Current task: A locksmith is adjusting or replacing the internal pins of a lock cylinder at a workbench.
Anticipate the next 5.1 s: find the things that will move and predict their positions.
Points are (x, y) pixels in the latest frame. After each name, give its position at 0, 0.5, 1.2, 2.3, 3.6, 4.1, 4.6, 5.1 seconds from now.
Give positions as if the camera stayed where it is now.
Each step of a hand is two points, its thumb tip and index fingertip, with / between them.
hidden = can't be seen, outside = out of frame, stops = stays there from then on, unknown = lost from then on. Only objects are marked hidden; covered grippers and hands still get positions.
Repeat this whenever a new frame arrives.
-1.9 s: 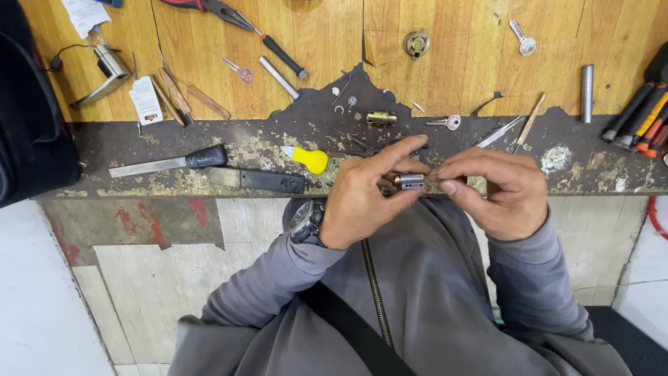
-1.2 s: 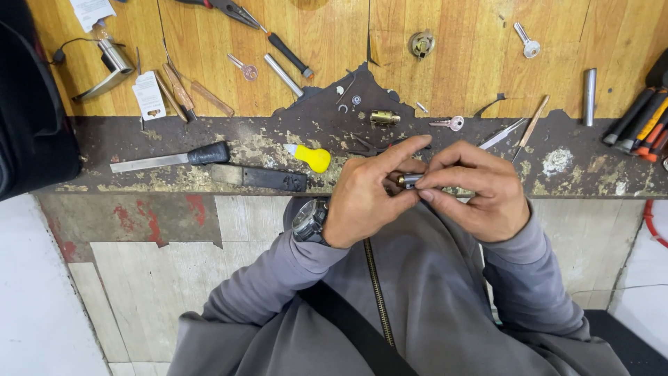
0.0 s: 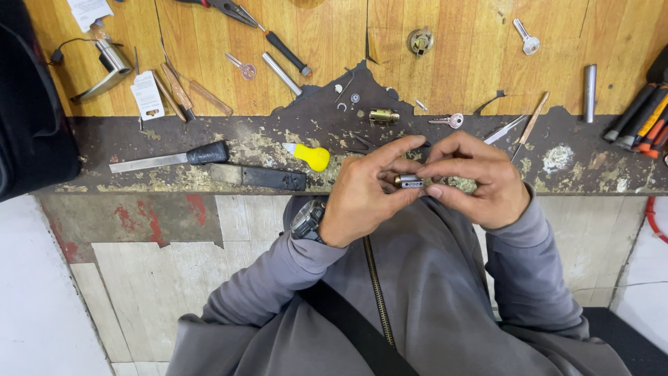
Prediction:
silver lock cylinder with pin holes: (410, 181) (410, 164) (404, 157) (404, 163) (375, 161) (371, 155) (373, 148) (368, 146)
left hand: (423, 190)/(421, 139) (414, 178)/(415, 137) (399, 161)/(406, 139) (405, 171)/(411, 149) (373, 169)/(374, 140) (367, 164)/(369, 133) (369, 158)/(369, 125) (362, 153)/(366, 122)
right hand: (427, 185)/(422, 173) (425, 167)/(423, 161) (417, 159)/(417, 148) (417, 164)/(421, 154) (392, 168)/(401, 152) (426, 114)/(430, 106) (425, 114)/(431, 109) (423, 112)/(418, 92)

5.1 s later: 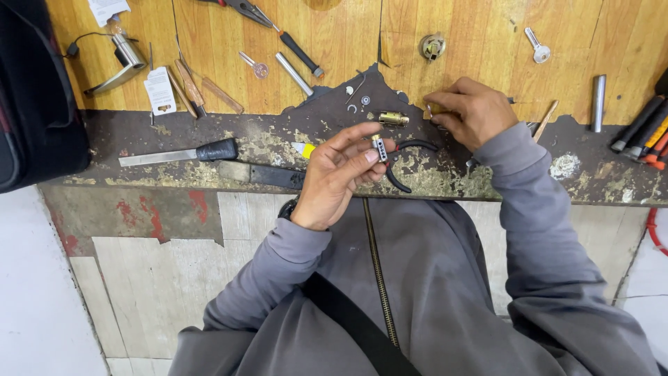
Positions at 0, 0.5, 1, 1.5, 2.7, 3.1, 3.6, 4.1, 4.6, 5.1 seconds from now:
silver lock cylinder with pin holes: (380, 148) (383, 150) (390, 150) (396, 151) (401, 159) (401, 161) (398, 152) (397, 146) stops
small thin metal pin-cover strip: (429, 110) (424, 112) (422, 126) (418, 158) (417, 149) (414, 151) (417, 168) (408, 159) hidden hidden
left hand: (373, 154)/(378, 124) (376, 153)/(385, 127) (383, 154)/(392, 127) (398, 166)/(398, 132) (386, 155)/(402, 148) (393, 160)/(401, 139) (392, 155)/(394, 127) (389, 152)/(387, 127) stops
right hand: (432, 116)/(428, 96) (431, 114)/(424, 104) (435, 123)/(431, 115) (429, 160)/(440, 152) (424, 154)/(435, 144) (422, 152)/(434, 142) (421, 167)/(439, 169) (420, 157)/(446, 166) (421, 152)/(447, 161) (417, 151)/(439, 155)

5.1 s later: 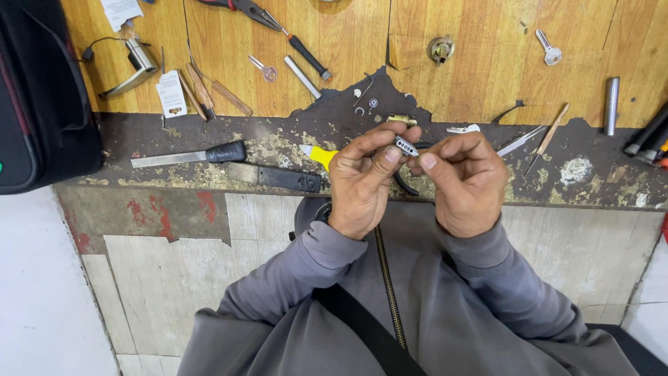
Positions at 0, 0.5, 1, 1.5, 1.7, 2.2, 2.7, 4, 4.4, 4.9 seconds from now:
silver lock cylinder with pin holes: (406, 146) (406, 148) (398, 161) (388, 162) (389, 162) stops
small thin metal pin-cover strip: hidden hidden (437, 152) (403, 156) (402, 154) (402, 154) (403, 155) (403, 160) (401, 161) (397, 162)
left hand: (396, 152)/(394, 133) (394, 151)/(394, 132) (394, 149)/(406, 130) (385, 150)/(399, 126) (386, 148)/(395, 129) (387, 147)/(392, 131) (390, 148)/(394, 131) (392, 150)/(391, 142) (391, 151)/(386, 146) (389, 150)/(382, 146)
right hand: (425, 153)/(447, 157) (440, 153)/(432, 142) (448, 141)/(448, 128) (412, 148)/(421, 135) (410, 145)/(421, 134) (410, 145)/(421, 135) (410, 144)/(421, 134) (409, 150)/(420, 142) (407, 154)/(418, 144) (403, 154)/(413, 145)

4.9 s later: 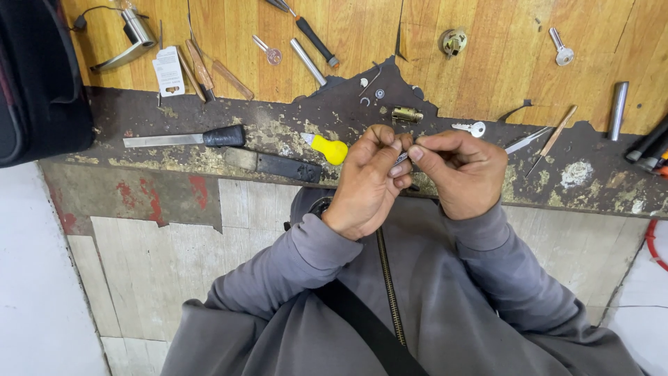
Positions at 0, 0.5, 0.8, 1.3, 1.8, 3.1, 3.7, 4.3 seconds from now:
silver lock cylinder with pin holes: (401, 159) (406, 160) (405, 163) (409, 164) (388, 152) (444, 170) stops
small thin metal pin-cover strip: (405, 156) (412, 153) (413, 156) (417, 156) (398, 136) (459, 149) stops
long steel tweezers: (521, 144) (521, 144) (521, 144) (521, 144) (521, 144) (564, 225) (541, 215) (540, 210)
left hand: (398, 143)/(392, 138) (406, 145)/(417, 128) (407, 146)/(416, 140) (412, 146)/(424, 138) (392, 129)/(415, 134) (452, 146)/(476, 141) (446, 144)/(471, 144) (447, 144)/(467, 139)
right hand: (412, 148)/(422, 139) (418, 143)/(425, 132) (418, 148)/(422, 139) (419, 151)/(428, 138) (537, 123)/(540, 119) (497, 204)/(522, 193) (484, 185)/(502, 185) (488, 181)/(505, 182)

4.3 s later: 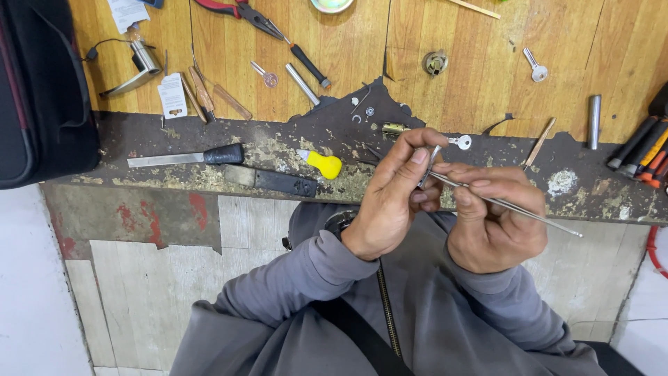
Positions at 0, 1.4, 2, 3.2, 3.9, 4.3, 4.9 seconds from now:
silver lock cylinder with pin holes: (426, 174) (425, 176) (423, 176) (424, 178) (416, 172) (416, 172) (401, 159)
small thin metal pin-cover strip: (434, 155) (434, 157) (433, 155) (434, 159) (428, 154) (428, 153) (411, 143)
long steel tweezers: (505, 205) (505, 201) (499, 198) (508, 180) (496, 163) (495, 165) (490, 141)
left hand: (426, 152)/(444, 148) (426, 153)/(440, 151) (424, 154)/(440, 150) (425, 156)/(443, 153) (419, 150)/(433, 148) (420, 148)/(433, 146) (402, 141)/(421, 136)
right hand: (465, 185)/(480, 185) (468, 187)/(482, 184) (463, 177)/(477, 180) (467, 169)/(480, 172) (457, 163)/(467, 162) (454, 164)/(465, 163) (472, 156)/(488, 145)

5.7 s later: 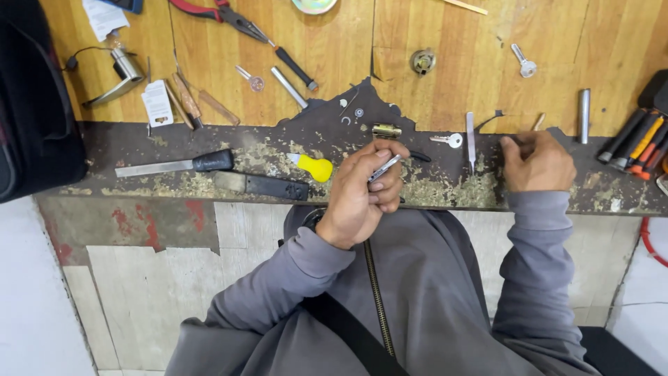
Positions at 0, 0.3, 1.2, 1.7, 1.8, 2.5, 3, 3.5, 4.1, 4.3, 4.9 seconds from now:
silver lock cylinder with pin holes: (379, 172) (380, 173) (349, 185) (403, 187) (404, 187) (416, 193) (411, 190) (409, 188) (411, 188) (410, 188) (403, 180)
small thin metal pin-cover strip: (394, 161) (394, 160) (359, 173) (417, 175) (419, 174) (433, 179) (428, 176) (422, 176) (423, 178) (423, 177) (412, 164)
long steel tweezers: (471, 141) (471, 141) (479, 137) (428, 179) (428, 179) (439, 185) (436, 182) (427, 180) (425, 180) (428, 178) (498, 176)
left hand: (387, 152)/(406, 157) (382, 150)/(407, 150) (350, 168)/(371, 161) (405, 172)/(432, 149) (408, 171)/(435, 145) (419, 177)/(447, 156) (415, 173)/(445, 158) (412, 174)/(436, 162) (412, 174)/(435, 162) (413, 173)/(439, 162) (402, 156)/(429, 156)
right hand: (507, 138)/(520, 141) (515, 142)/(532, 142) (479, 145)/(482, 133) (437, 181)/(425, 166) (441, 179)/(425, 162) (463, 177)/(435, 156) (460, 181)/(433, 160) (450, 179)/(430, 160) (443, 181)/(424, 161) (449, 180)/(427, 163) (545, 148)/(519, 156)

